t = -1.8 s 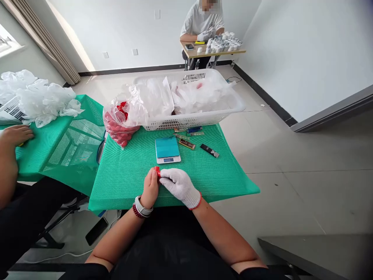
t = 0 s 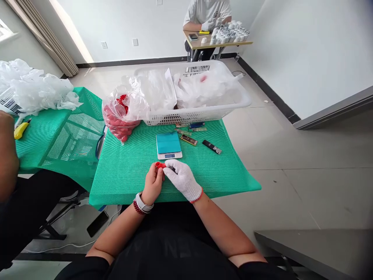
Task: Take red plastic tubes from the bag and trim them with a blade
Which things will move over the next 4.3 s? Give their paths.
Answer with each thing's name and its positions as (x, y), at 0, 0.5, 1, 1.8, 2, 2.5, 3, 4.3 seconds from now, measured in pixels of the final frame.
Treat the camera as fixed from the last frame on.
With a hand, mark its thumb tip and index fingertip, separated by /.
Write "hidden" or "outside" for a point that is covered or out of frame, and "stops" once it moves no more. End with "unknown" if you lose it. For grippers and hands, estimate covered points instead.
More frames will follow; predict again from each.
left hand: (162, 167)/(165, 168) (162, 167)/(164, 171) (160, 167)/(162, 175) (163, 169)/(164, 171) (164, 168)/(166, 171) (162, 168)/(162, 176) (161, 167)/(167, 169) (168, 172)/(164, 167)

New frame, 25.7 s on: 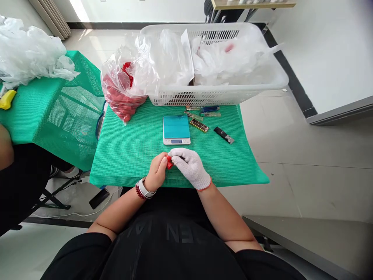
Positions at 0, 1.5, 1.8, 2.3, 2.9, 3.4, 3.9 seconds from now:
left hand: (167, 156)/(168, 166) (169, 154)/(170, 162) (169, 154)/(170, 161) (169, 154)/(170, 161) (169, 154)/(170, 161) (169, 154)/(170, 162) (171, 157)/(169, 158)

